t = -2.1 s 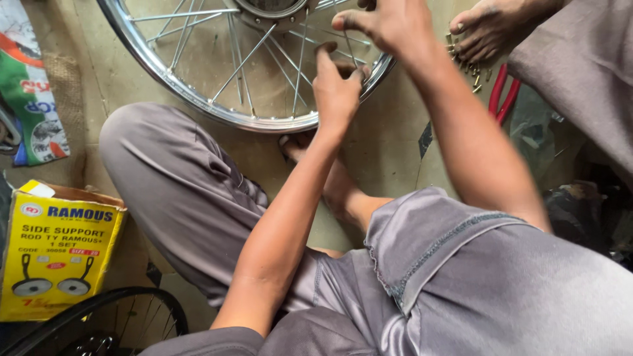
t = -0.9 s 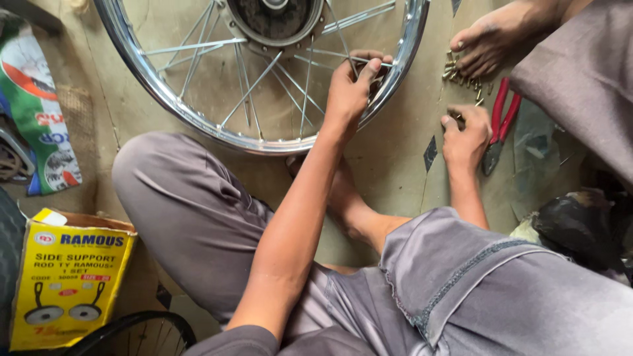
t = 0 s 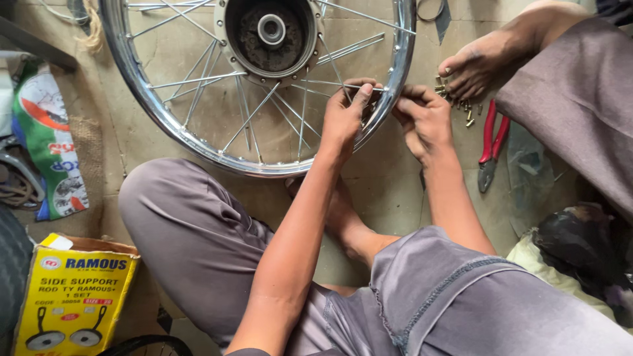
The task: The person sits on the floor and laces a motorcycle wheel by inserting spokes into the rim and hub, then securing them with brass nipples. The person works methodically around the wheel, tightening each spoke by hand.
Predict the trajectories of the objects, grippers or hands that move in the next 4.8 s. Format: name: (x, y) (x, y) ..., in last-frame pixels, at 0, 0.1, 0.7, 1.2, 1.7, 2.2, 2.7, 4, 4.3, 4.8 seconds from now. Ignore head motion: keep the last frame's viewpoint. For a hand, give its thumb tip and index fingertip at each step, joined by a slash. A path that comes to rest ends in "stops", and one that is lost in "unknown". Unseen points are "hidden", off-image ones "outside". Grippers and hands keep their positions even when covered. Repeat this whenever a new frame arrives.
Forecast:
chrome spoked motorcycle wheel: (270, 32) (269, 31) (270, 33) (269, 33) (269, 30) (268, 31) (269, 33) (290, 35) (291, 36) (296, 36)
silver wheel spoke: (341, 85) (341, 84) (342, 86) (341, 85) (342, 83) (343, 85) hidden (325, 119) (324, 118) (331, 120)
left hand: (368, 86)/(374, 82) (367, 86)/(373, 81) (366, 86)/(373, 83) (367, 85)/(373, 82) (380, 96)/(370, 77) (381, 91)/(361, 76) (372, 97)/(367, 103) (348, 129)/(350, 131) (353, 143)/(351, 131) (354, 152)/(355, 130)
right hand: (400, 100)/(400, 91) (398, 96)/(399, 87) (396, 98)/(395, 89) (394, 95)/(389, 89) (399, 87)/(390, 93) (399, 72)/(403, 67) (291, 85)/(306, 57) (366, 150)/(360, 151) (367, 147)/(372, 136) (371, 151)/(376, 139)

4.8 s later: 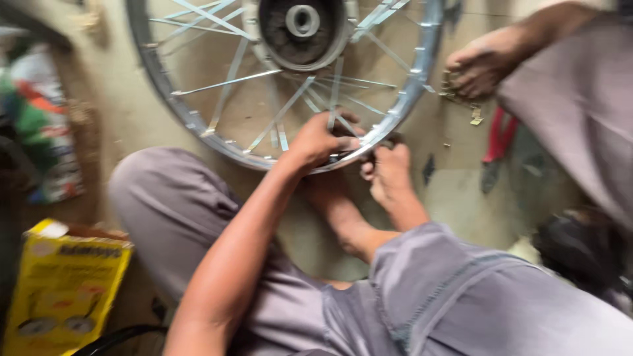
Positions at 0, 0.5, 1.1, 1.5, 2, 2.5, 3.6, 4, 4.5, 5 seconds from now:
silver wheel spoke: (334, 112) (334, 118) (336, 114) hidden hidden hidden (354, 76) (357, 75) (351, 89) (354, 97)
silver wheel spoke: (335, 91) (335, 91) (335, 91) (335, 91) (335, 91) (369, 69) (342, 64) (344, 56) (345, 66) (346, 77)
left hand: (357, 145)/(358, 122) (360, 147)/(358, 128) (367, 138)/(352, 116) (353, 142)/(331, 133) (297, 123)/(277, 105) (326, 79)/(325, 89) (347, 80)/(344, 71) (349, 75)/(348, 71) (365, 94)/(366, 89) (363, 100)/(370, 100)
right hand: (373, 145)/(378, 133) (371, 147)/(376, 139) (387, 149)/(391, 121) (376, 147)/(385, 126) (353, 140)/(363, 121) (397, 107)/(401, 96) (351, 108)/(358, 104) (351, 112)/(355, 99) (446, 129)/(464, 114) (447, 134)/(457, 122)

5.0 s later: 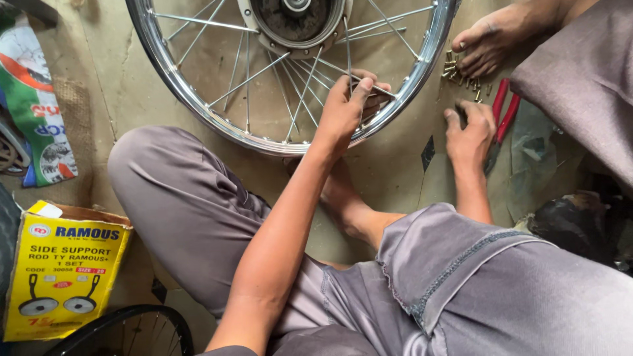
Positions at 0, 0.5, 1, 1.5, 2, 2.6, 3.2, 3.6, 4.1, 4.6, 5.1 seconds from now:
chrome spoked motorcycle wheel: (295, 5) (295, 5) (297, 10) (297, 7) (297, 13) (299, 6) (302, 3) outside outside stops
silver wheel spoke: (356, 77) (356, 78) (359, 77) (358, 77) (358, 78) (360, 76) (363, 76) (352, 80) (347, 81) (342, 82) (337, 81)
left hand: (366, 80)/(372, 81) (366, 77)/(372, 81) (370, 77)/(377, 80) (370, 77)/(377, 80) (369, 79)/(376, 82) (374, 78)/(379, 80) (382, 82)/(384, 81) (376, 87)/(374, 81) (368, 86)/(370, 82) (372, 101)/(366, 83) (371, 96)/(360, 82)
right hand: (450, 117)/(460, 105) (424, 117)/(425, 109) (402, 104)/(417, 92) (408, 104)/(425, 85) (407, 107)/(426, 91) (411, 106)/(419, 88) (415, 100)/(410, 95) (408, 105)/(408, 92) (398, 97)/(402, 86) (391, 101)/(395, 86) (388, 106)/(395, 86)

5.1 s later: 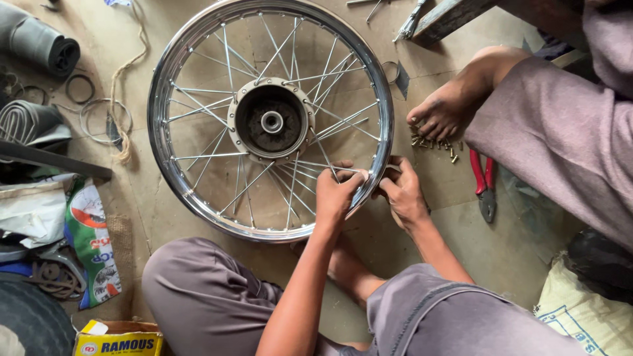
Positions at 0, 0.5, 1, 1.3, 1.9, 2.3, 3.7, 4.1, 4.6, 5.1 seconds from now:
silver wheel spoke: (325, 157) (329, 156) (330, 153) (330, 153) (332, 153) (334, 154) (321, 144) (324, 144) (331, 146) (328, 148)
left hand: (362, 174)/(351, 163) (366, 169)/(339, 152) (367, 169)/(345, 152) (367, 171)/(345, 152) (369, 170)/(343, 149) (369, 170)/(342, 147) (358, 168)/(351, 150) (365, 170)/(357, 153) (364, 160)/(352, 155) (369, 170)/(353, 153)
right hand: (380, 178)/(382, 160) (383, 176)/(380, 168) (385, 167)/(383, 178) (388, 168)/(390, 157) (386, 166)/(386, 157) (384, 167)/(385, 159) (388, 261)/(387, 240) (385, 250)/(388, 235) (397, 167)/(395, 156) (387, 173)/(385, 166)

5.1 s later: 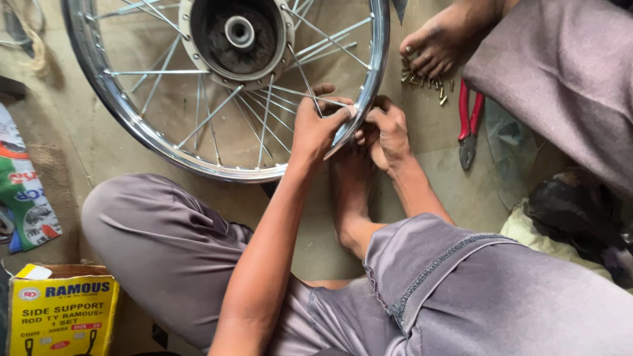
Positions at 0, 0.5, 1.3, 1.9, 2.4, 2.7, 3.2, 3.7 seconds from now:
left hand: (349, 107)/(332, 88) (344, 105)/(322, 91) (344, 100)/(321, 92) (322, 115)/(319, 120) (325, 134)/(322, 118) (327, 126)/(315, 112) (325, 129)/(308, 104) (327, 130)/(306, 101)
right hand: (367, 112)/(365, 105) (440, 108)/(448, 99) (345, 144)/(347, 144) (336, 146)/(337, 140) (333, 148)/(335, 143) (338, 149)/(337, 143) (340, 147)/(339, 140) (342, 146)/(343, 141)

